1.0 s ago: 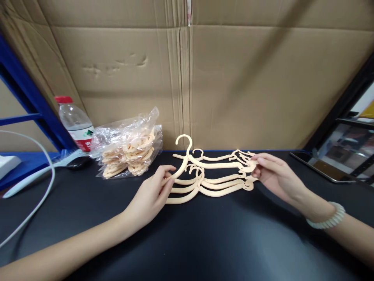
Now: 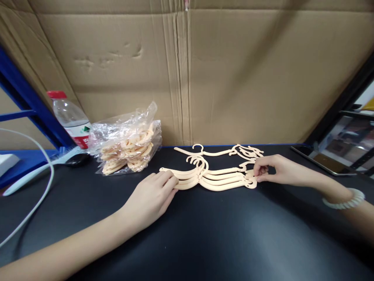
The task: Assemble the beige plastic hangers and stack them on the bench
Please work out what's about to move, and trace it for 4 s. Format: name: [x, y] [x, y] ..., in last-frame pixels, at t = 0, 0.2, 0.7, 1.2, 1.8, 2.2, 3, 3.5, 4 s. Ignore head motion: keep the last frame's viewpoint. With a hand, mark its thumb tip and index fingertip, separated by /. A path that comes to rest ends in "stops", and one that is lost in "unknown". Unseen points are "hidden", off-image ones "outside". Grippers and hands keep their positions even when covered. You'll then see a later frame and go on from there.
left hand: [175, 187]/[175, 190] [175, 187]/[178, 187] [176, 189]/[181, 189] [175, 190]/[180, 187] [175, 189]/[180, 187] [175, 189]/[181, 186] [174, 191]/[180, 188] [174, 188]/[180, 185] [183, 154]/[186, 151]
right hand: [254, 180]/[256, 180] [255, 176]/[255, 178] [254, 157]/[256, 159] [268, 143]/[272, 150] [269, 143]/[278, 153] [261, 166]/[246, 162] [258, 160]/[256, 162] [256, 160]/[257, 162] [255, 160]/[258, 165]

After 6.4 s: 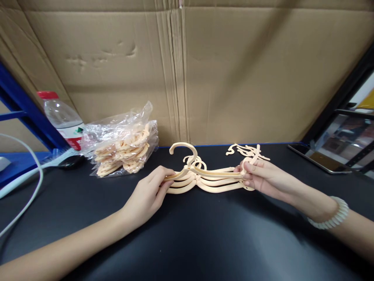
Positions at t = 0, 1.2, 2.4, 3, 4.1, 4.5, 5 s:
beige plastic hanger: [196, 183] [196, 183] [196, 183] [198, 182] [199, 165] stops
beige plastic hanger: [189, 168] [191, 160] [198, 184] [195, 190] [199, 169] stops
beige plastic hanger: [196, 179] [196, 179] [196, 179] [198, 178] [199, 162] stops
beige plastic hanger: [196, 175] [196, 175] [196, 175] [198, 173] [199, 159] stops
beige plastic hanger: [195, 171] [195, 171] [195, 171] [197, 169] [199, 155] stops
beige hanger extension piece: [252, 158] [258, 153] [261, 194] [264, 179] [262, 165] [257, 162] [256, 163]
left hand: [170, 181]/[175, 178] [171, 182]/[178, 178] [173, 199]/[174, 204] [191, 217]/[193, 183] [190, 184]/[192, 162] [170, 182]/[176, 180] [176, 184]/[176, 162]
right hand: [243, 163]/[244, 172] [240, 165]/[241, 165] [242, 173]/[240, 175] [225, 199]/[219, 172] [225, 171]/[220, 157] [229, 173]/[220, 172] [226, 179]/[220, 156]

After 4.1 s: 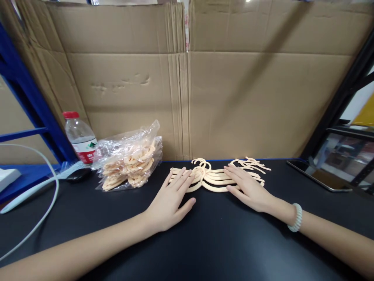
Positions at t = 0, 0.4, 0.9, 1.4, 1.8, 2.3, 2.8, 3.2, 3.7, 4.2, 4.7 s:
beige plastic hanger: [202, 183] [201, 182] [203, 182] [203, 182] [203, 182] [203, 182] [203, 182] [203, 182] [203, 182] [203, 184] [217, 175]
beige hanger extension piece: hidden hidden hidden hidden hidden [255, 165] [256, 165] [236, 160] [198, 196] [163, 172] [161, 171]
left hand: [194, 199]/[195, 177] [174, 197]/[180, 194] [180, 199]/[180, 177] [182, 199]/[182, 175] [176, 195]/[183, 177] [175, 195]/[184, 181] [174, 195]/[184, 181] [183, 201]/[190, 186] [196, 206]/[193, 212] [175, 183]/[171, 184] [172, 179]/[170, 184]
right hand: [227, 187]/[222, 172] [230, 188]/[222, 188] [228, 195]/[222, 171] [229, 197]/[222, 173] [252, 163]/[246, 157] [264, 166]/[264, 170] [265, 165]/[267, 168] [249, 162]/[248, 162] [229, 196]/[220, 185] [225, 192]/[225, 195] [232, 185]/[227, 181]

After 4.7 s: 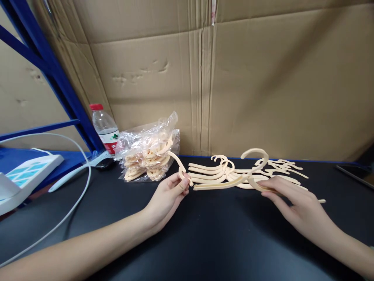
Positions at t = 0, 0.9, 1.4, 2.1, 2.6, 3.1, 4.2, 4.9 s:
beige plastic hanger: [245, 176] [251, 185] [250, 187] [261, 180] [257, 173] [256, 183] [254, 189] [258, 191]
beige hanger extension piece: [318, 201] [317, 193] [318, 192] [333, 197] [334, 201] [328, 196] [325, 195] [324, 195]
beige hanger extension piece: [181, 167] [186, 175] [184, 174] [178, 164] [174, 172] [184, 173] [187, 179] [184, 176]
left hand: [192, 177]/[190, 182] [200, 186]/[195, 192] [197, 187]/[192, 190] [192, 178]/[186, 179] [194, 180]/[191, 181] [199, 187]/[196, 189] [201, 197]/[194, 200] [200, 196]/[190, 196]
right hand: [266, 191]/[258, 186] [270, 193]/[260, 189] [270, 194]/[264, 192] [274, 191]/[265, 188] [274, 191]/[266, 184] [274, 194]/[265, 187] [275, 198]/[263, 192] [277, 199]/[266, 195]

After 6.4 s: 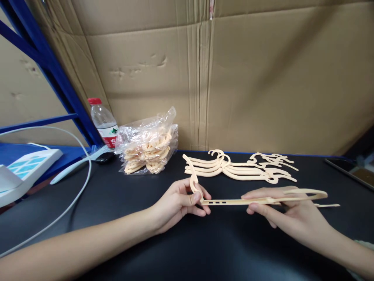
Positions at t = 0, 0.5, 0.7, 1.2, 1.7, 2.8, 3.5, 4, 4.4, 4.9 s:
beige plastic hanger: [270, 201] [269, 205] [269, 208] [269, 215] [264, 189] [234, 200] [234, 196] [232, 193] [232, 187] [232, 187]
beige hanger extension piece: [324, 205] [322, 205] [320, 204] [314, 206] [331, 215] [290, 185] [294, 181] [294, 183] [298, 186] [301, 190]
beige hanger extension piece: [194, 177] [195, 178] [196, 180] [194, 182] [179, 189] [168, 206] [168, 202] [167, 205] [175, 190] [173, 183]
beige hanger extension piece: hidden hidden hidden hidden hidden hidden [276, 157] [277, 156] [282, 150] [282, 176]
left hand: [209, 195]/[206, 197] [211, 199]/[207, 201] [211, 201]/[206, 203] [211, 200]/[198, 201] [211, 195]/[197, 196] outside/[230, 226] [217, 253]/[233, 221] [219, 256]/[231, 219] [217, 247]/[228, 208] [209, 215]/[213, 193]
right hand: [250, 202]/[245, 206] [251, 205]/[244, 206] [251, 209]/[243, 207] [248, 214]/[239, 212] [256, 188]/[254, 196] [238, 197]/[231, 191] [288, 163]/[288, 166] [287, 157]/[289, 157] [288, 155]/[290, 154] [291, 180]/[287, 183]

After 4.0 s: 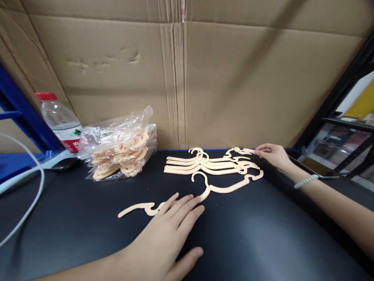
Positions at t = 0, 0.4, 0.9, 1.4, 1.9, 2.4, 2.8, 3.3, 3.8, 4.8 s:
beige plastic hanger: [200, 167] [200, 167] [200, 167] [200, 167] [200, 167] [206, 169] [221, 167] [233, 168] [240, 185] hidden
beige hanger extension piece: [254, 173] [257, 174] [260, 177] [267, 190] [268, 192] hidden hidden hidden hidden hidden
beige hanger extension piece: [142, 208] [150, 192] [149, 185] [143, 197] [130, 200] stops
beige hanger extension piece: [247, 151] [250, 146] [249, 168] [252, 179] [207, 221] [157, 182] [151, 182] [153, 186] [154, 190] [152, 201]
left hand: [195, 247]/[207, 211] [194, 240]/[204, 202] [186, 211]/[191, 190] [190, 223]/[195, 194] [209, 225]/[212, 222] [174, 192]/[167, 197] [168, 191]/[171, 190] [173, 200]/[171, 203] [172, 205]/[169, 206] [174, 220]/[163, 219]
right hand: [254, 152]/[255, 152] [254, 150]/[256, 149] [254, 170]/[253, 174] [249, 175]/[249, 178] [214, 199]/[212, 203] [223, 175]/[224, 176] [230, 172]/[226, 169] [234, 175]/[236, 184] [240, 195]/[230, 190] unknown

